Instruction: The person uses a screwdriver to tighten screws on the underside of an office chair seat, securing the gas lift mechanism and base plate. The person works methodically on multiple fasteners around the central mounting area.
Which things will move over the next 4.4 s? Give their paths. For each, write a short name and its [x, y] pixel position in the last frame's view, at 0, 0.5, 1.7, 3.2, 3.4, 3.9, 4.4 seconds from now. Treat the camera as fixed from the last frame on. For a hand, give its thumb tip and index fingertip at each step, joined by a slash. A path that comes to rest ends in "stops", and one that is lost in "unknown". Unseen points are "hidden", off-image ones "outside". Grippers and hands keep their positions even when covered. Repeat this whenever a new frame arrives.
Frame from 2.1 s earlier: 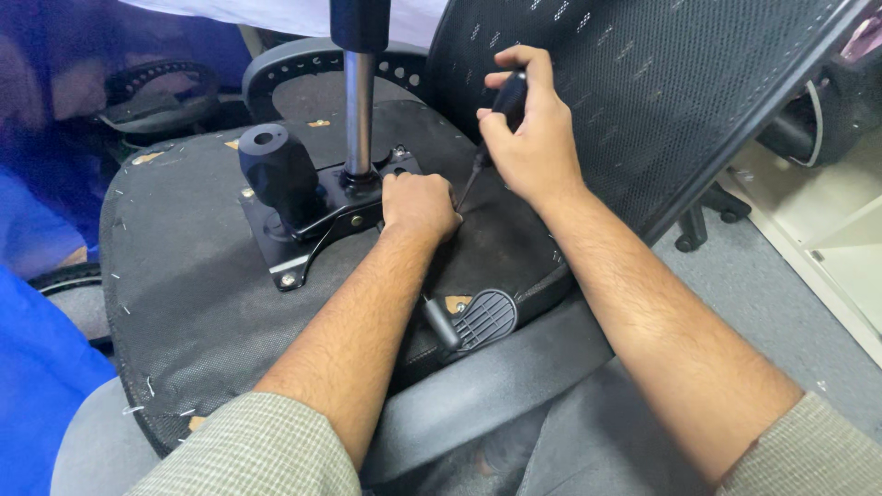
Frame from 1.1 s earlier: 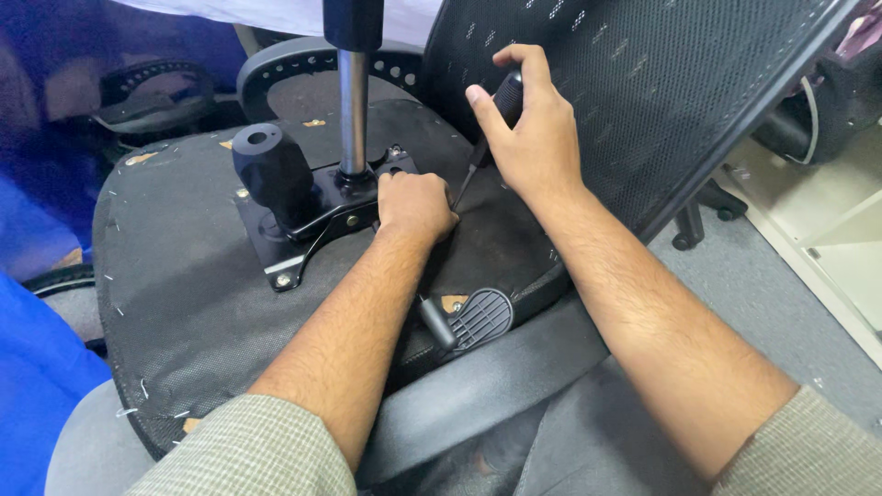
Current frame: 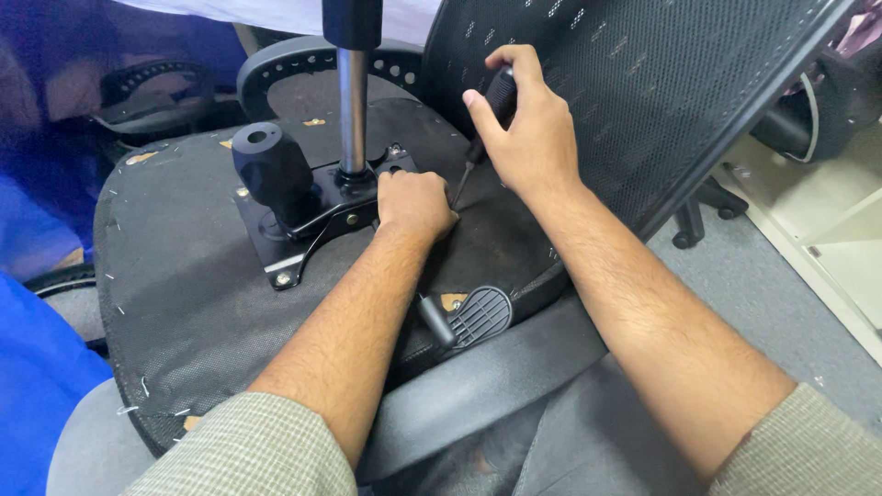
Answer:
black-handled screwdriver: [487, 132] [489, 130] [493, 128] [491, 134] [490, 133] [528, 134] [515, 184]
left hand: [453, 218]/[439, 204] [453, 218]/[439, 205] [454, 217]/[441, 204] [450, 219]/[441, 208] [451, 219]/[440, 207] [455, 222]/[447, 191] [405, 300]/[393, 305]
right hand: [475, 98]/[498, 63] [486, 95]/[503, 50] [496, 80]/[504, 63] [477, 94]/[511, 73] [488, 97]/[503, 45] [556, 68]/[575, 62] [525, 113]/[536, 110]

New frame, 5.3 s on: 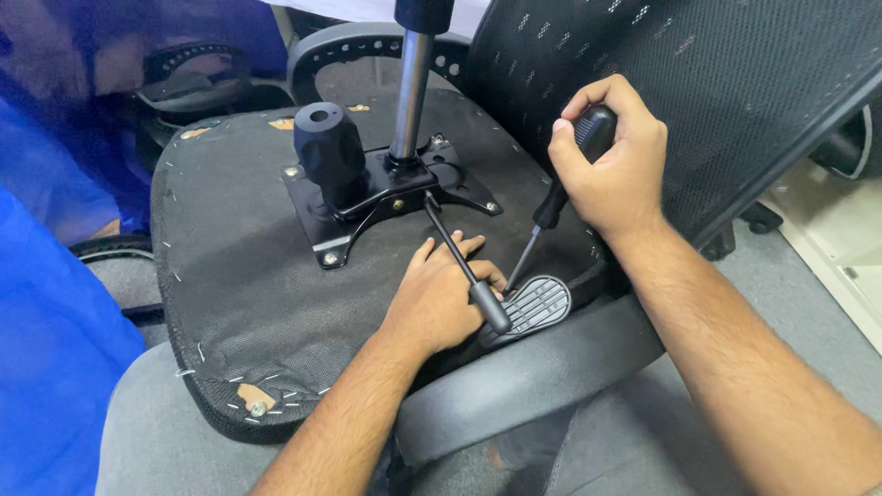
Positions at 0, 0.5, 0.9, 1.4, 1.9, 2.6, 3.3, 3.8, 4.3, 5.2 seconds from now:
black-handled screwdriver: [560, 193] [559, 194] [557, 192] [556, 194] [545, 189] [554, 198] [588, 185] [584, 198] [586, 195] [563, 196]
right hand: [560, 119]/[573, 115] [557, 125]/[570, 124] [559, 123]/[571, 115] [554, 126]/[566, 118] [548, 145]/[553, 91] [574, 152]/[557, 120] [618, 113]/[633, 107] [606, 117]/[617, 119] [608, 114]/[622, 115] [567, 129]/[581, 109]

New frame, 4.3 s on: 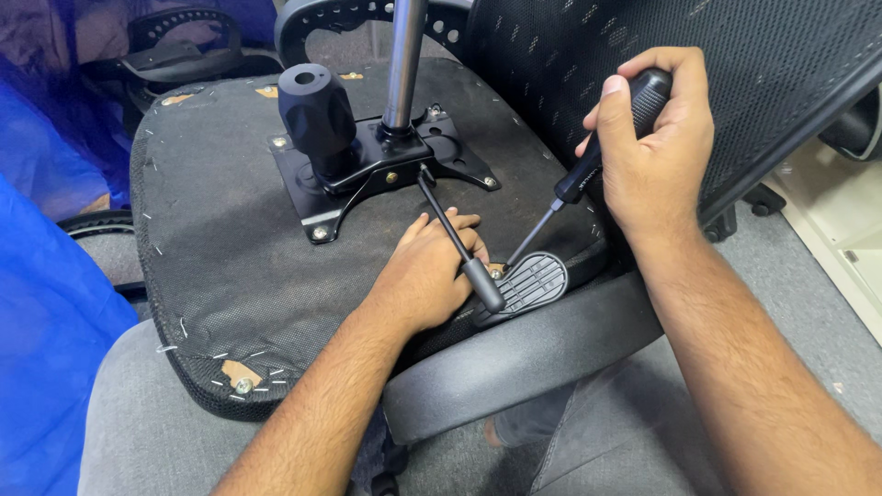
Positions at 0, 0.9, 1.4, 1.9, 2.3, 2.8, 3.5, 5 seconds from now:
black-handled screwdriver: [586, 167] [561, 168] [544, 167] [553, 166] [547, 168] [539, 169] [543, 164] [552, 165]
right hand: [611, 78]/[626, 80] [566, 94]/[582, 73] [551, 127]/[545, 61] [571, 114]/[568, 66] [568, 134]/[559, 56] [537, 134]/[555, 68] [544, 123]/[553, 47] [565, 123]/[570, 60]

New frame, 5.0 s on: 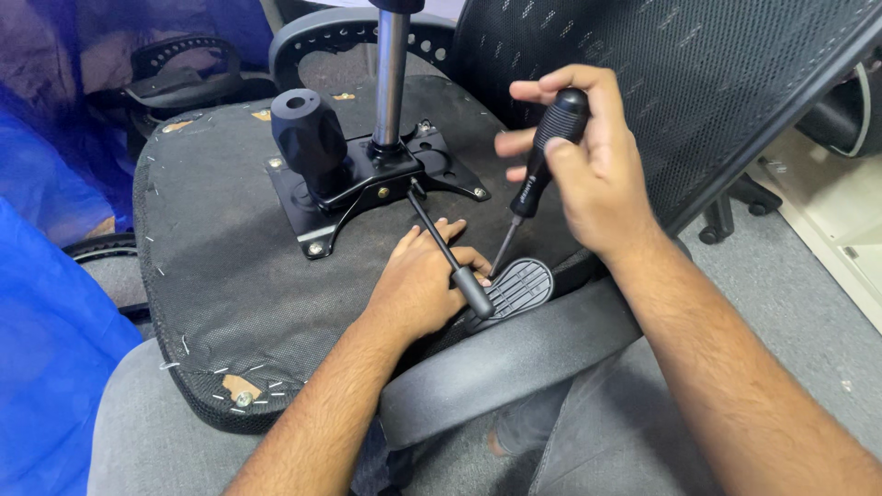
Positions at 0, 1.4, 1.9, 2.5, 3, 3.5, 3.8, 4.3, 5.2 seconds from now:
black-handled screwdriver: [536, 176] [551, 189] [542, 169] [537, 179] [527, 179] [531, 183] [528, 180] [534, 186] [535, 185]
right hand: [546, 137]/[548, 77] [566, 95]/[574, 105] [554, 127]/[584, 70] [541, 136]/[563, 79] [545, 144]/[544, 81] [522, 134]/[532, 88] [534, 133]/[542, 87] [526, 133]/[545, 111] [525, 144]/[540, 92]

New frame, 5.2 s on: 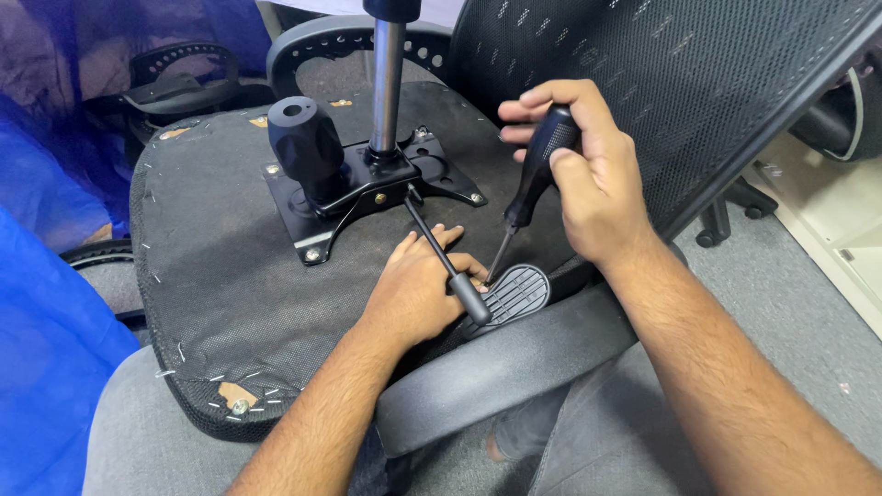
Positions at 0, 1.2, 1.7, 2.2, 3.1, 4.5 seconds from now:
black-handled screwdriver: [532, 186] [532, 178] [361, 138] [378, 207] [373, 225] [384, 229]
right hand: [521, 145]/[536, 94] [531, 143]/[545, 78] [356, 76]/outside [363, 183]/[355, 106] [379, 206]/[349, 129] [366, 182]/[362, 145]

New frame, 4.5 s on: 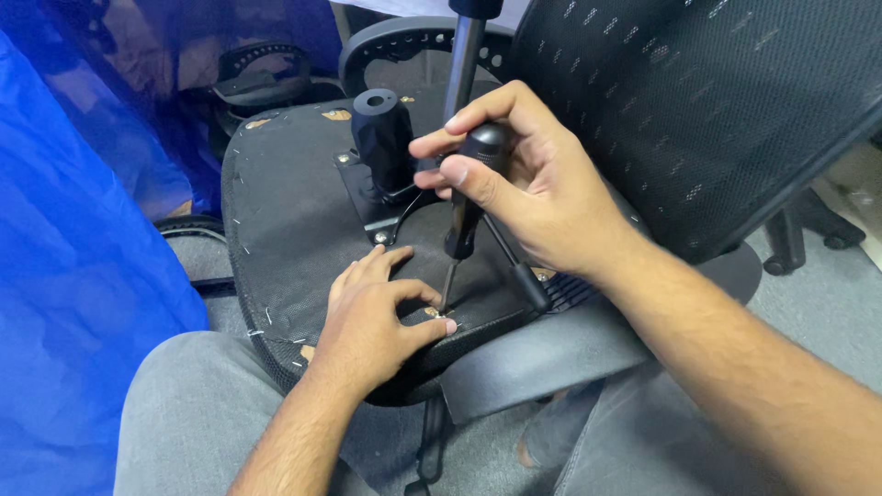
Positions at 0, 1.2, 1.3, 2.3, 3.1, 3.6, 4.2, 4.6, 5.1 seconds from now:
right hand: [457, 169]/[455, 134] [469, 181]/[449, 129] [463, 177]/[454, 128] [480, 160]/[476, 103] [464, 167]/[469, 118] [463, 170]/[456, 131] [445, 159]/[459, 108] [483, 159]/[463, 94] [471, 198]/[427, 105]

